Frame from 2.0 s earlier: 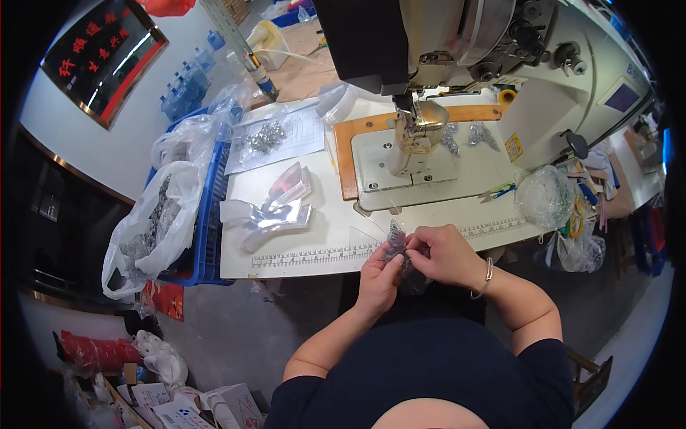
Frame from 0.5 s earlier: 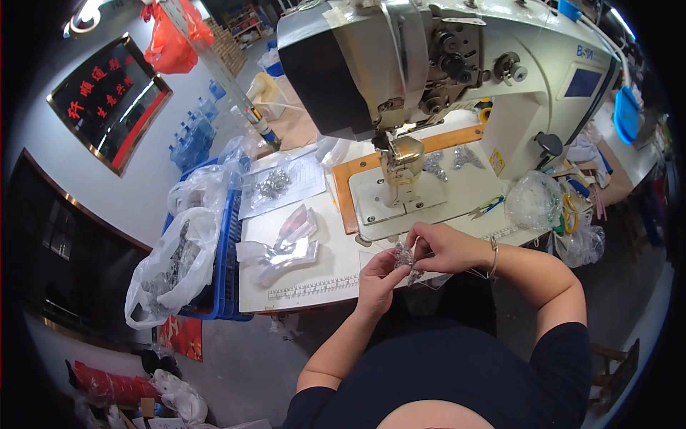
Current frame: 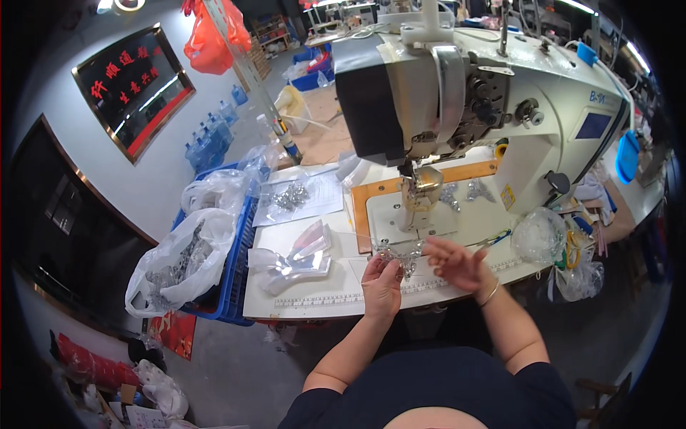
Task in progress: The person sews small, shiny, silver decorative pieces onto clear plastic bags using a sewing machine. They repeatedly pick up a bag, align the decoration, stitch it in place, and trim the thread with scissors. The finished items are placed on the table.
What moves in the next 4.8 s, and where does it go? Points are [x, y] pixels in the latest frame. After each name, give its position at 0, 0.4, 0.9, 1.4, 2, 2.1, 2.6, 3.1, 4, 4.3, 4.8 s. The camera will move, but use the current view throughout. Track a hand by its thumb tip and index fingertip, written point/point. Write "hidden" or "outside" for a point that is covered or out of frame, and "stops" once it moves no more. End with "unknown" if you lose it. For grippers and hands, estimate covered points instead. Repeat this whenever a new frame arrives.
silver rhinestone butterfly on clear plastic: [401, 258] [410, 265] [418, 266] [415, 269] [416, 270] [417, 271] [419, 272] [422, 273] [424, 279] [429, 279] [424, 280]
left hand: [392, 264]/[383, 251] [401, 270]/[393, 255] [407, 271]/[400, 258] [405, 275]/[396, 260] [406, 276]/[398, 260] [408, 275]/[399, 261] [412, 275]/[407, 264] [416, 278]/[410, 265] [385, 285]/[371, 265] [419, 288]/[418, 269] [417, 291]/[404, 257]
right hand: [484, 246]/[430, 239] [420, 280]/[418, 263] [427, 266]/[428, 264] [425, 269]/[427, 267] [426, 270]/[427, 269] [425, 271]/[426, 270] [429, 273]/[427, 256] [431, 274]/[429, 270] [432, 280]/[442, 274] [447, 270]/[457, 252] [436, 283]/[435, 261]

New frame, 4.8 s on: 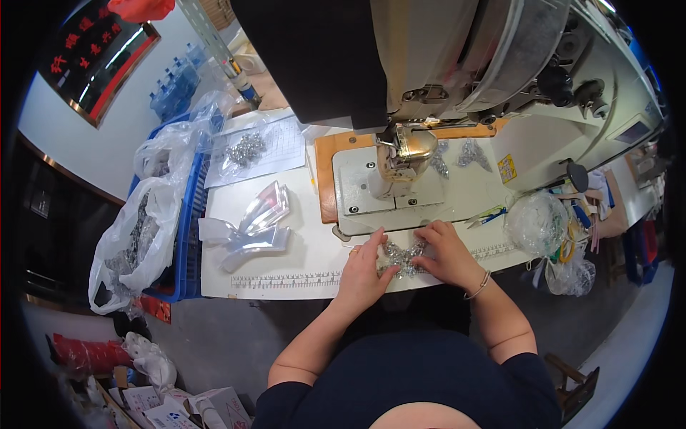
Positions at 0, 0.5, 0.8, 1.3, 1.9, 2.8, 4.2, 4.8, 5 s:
silver rhinestone butterfly on clear plastic: [403, 257] [405, 258] [404, 258] [402, 259] [403, 259] [403, 261] [427, 265] [428, 237] [420, 241]
left hand: [395, 269]/[382, 230] [396, 268]/[381, 226] [396, 268]/[385, 227] [395, 267]/[390, 244] [395, 266]/[392, 244] [398, 278]/[399, 258] [409, 264]/[405, 265] [411, 279]/[409, 252] [405, 267]/[385, 223]
right hand: [418, 261]/[419, 236] [416, 258]/[418, 239] [415, 254]/[421, 233] [415, 252]/[420, 233] [413, 251]/[419, 232] [408, 282]/[411, 260] [421, 281]/[419, 269] [431, 243]/[424, 234] [431, 244]/[422, 236]

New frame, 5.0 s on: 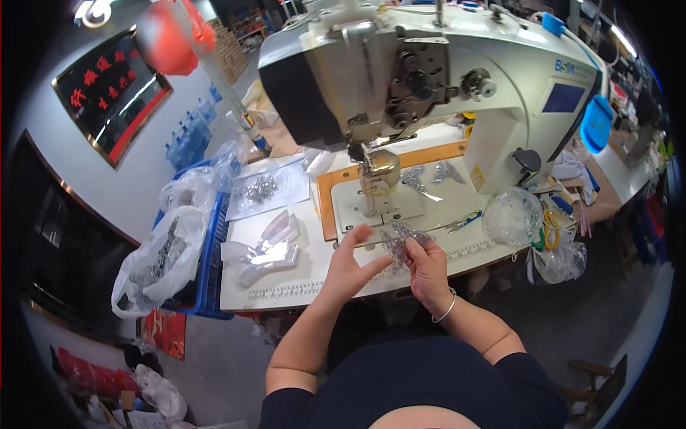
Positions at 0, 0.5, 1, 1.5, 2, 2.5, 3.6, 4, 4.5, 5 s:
silver rhinestone butterfly on clear plastic: [401, 240] [391, 244] [388, 241] [372, 242] [373, 248] stops
left hand: [389, 260]/[371, 229] [383, 255]/[386, 252] [382, 247]/[381, 242] [368, 245]/[366, 244] [368, 254]/[362, 251] [370, 254]/[365, 252] [372, 253]/[365, 250] [372, 250]/[367, 248] [374, 249]/[370, 247] [380, 254]/[374, 250]
right hand: [409, 241]/[403, 237] [398, 244]/[397, 236] [390, 249]/[389, 239] [384, 264]/[392, 236] [420, 257]/[412, 219] [401, 264]/[406, 235] [401, 255]/[407, 239] [385, 255]/[390, 242] stops

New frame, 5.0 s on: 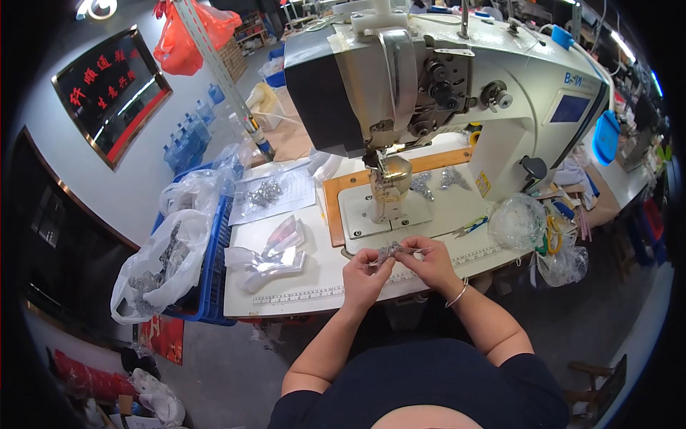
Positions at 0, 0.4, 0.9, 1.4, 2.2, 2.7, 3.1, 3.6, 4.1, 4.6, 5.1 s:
silver rhinestone butterfly on clear plastic: [388, 252] [386, 247] [385, 205] [386, 181] [385, 173] [381, 177] [383, 178] [382, 178] [389, 221] [372, 255] [377, 260]
blue and yellow thread snips: [472, 226] [472, 226] [472, 226] [472, 226] hidden hidden hidden hidden hidden [463, 226] [409, 261]
left hand: [390, 260]/[384, 256] [387, 256]/[382, 239] [377, 199]/[380, 195] [374, 180]/[375, 177] [368, 171]/[369, 168] [366, 173]/[365, 169] [367, 172]/[366, 168] [366, 173]/[362, 167] [368, 224]/[369, 212] [354, 262]/[355, 248] [363, 269]/[362, 255]
right hand: [397, 258]/[400, 250] [397, 248]/[395, 244] [396, 192]/[399, 197] [397, 176]/[401, 184] [398, 171]/[407, 168] [397, 174]/[404, 168] [398, 171]/[404, 172] [398, 171]/[404, 175] [422, 220]/[425, 219] [470, 230]/[468, 224] [396, 268]/[397, 255]

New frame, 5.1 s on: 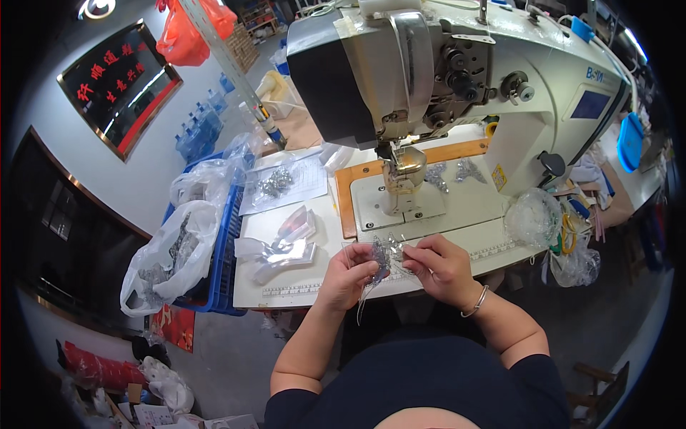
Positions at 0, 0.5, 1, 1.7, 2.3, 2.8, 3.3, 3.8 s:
silver rhinestone butterfly on clear plastic: [388, 255] [412, 275] [391, 272] [401, 267] [397, 263] [405, 258] [409, 241] [385, 232]
blue and yellow thread snips: [420, 261] [452, 211] [437, 243] [441, 240] [441, 239] [426, 255] [433, 243] [445, 249]
left hand: [374, 264]/[373, 249] [385, 298]/[395, 292] [359, 275]/[353, 258] [388, 274]/[380, 255] [384, 276]/[377, 260] [386, 281]/[393, 281] [371, 269]/[378, 238] [376, 244]/[375, 238]
right hand: [407, 264]/[409, 251] [446, 213]/[435, 216] [415, 266]/[415, 251] [418, 262]/[421, 246] [424, 248]/[426, 238] [402, 270]/[400, 263] [407, 248]/[409, 240] [426, 256]/[432, 244]

